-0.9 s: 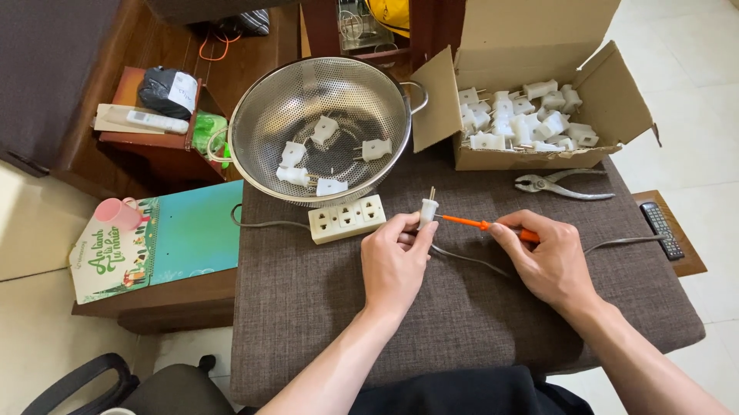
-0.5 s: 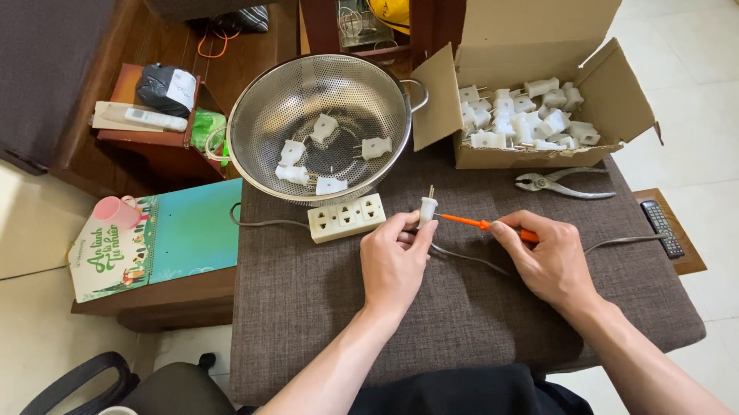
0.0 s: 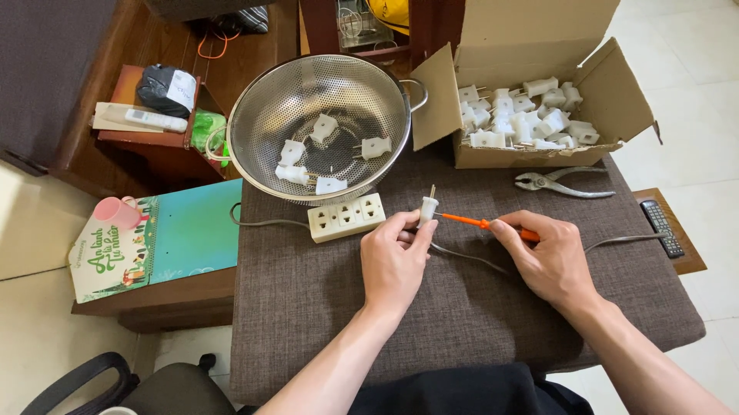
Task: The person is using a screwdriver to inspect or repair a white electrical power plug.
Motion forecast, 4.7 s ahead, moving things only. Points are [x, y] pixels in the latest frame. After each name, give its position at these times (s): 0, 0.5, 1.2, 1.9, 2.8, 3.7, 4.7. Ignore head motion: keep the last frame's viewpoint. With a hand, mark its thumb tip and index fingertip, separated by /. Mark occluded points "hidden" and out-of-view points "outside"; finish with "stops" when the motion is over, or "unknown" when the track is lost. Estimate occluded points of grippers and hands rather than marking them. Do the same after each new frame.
white power plug with grey cord: [428, 210] [428, 210] [429, 211] [421, 209] [422, 245] [412, 264] [423, 258]
orange screwdriver: [490, 225] [490, 225] [490, 226] [492, 197] [488, 206] stops
left hand: [433, 225]/[422, 213] [432, 226]/[423, 214] [433, 227]/[425, 215] [425, 226]/[414, 195] [425, 240]/[430, 240] [428, 264]/[431, 246] [440, 255]/[445, 235]
right hand: [495, 222]/[492, 225] [498, 222]/[493, 223] [497, 223]/[493, 225] [520, 212]/[516, 185] [452, 242]/[432, 232] [502, 215]/[486, 260] [447, 246]/[441, 219]

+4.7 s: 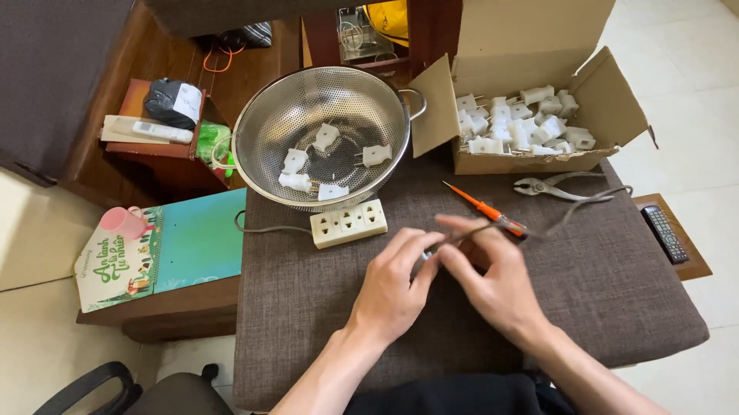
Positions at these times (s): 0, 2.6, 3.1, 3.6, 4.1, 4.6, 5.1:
white power plug with grey cord: [420, 261] [436, 242] [436, 246] [430, 247] [432, 246] [432, 246] [427, 252]
right hand: [443, 248]/[438, 222] [445, 236]/[440, 232] [445, 236]/[438, 227] [438, 241]/[434, 239] [440, 239]/[437, 238] [442, 239]/[438, 233] [430, 262]/[428, 252]

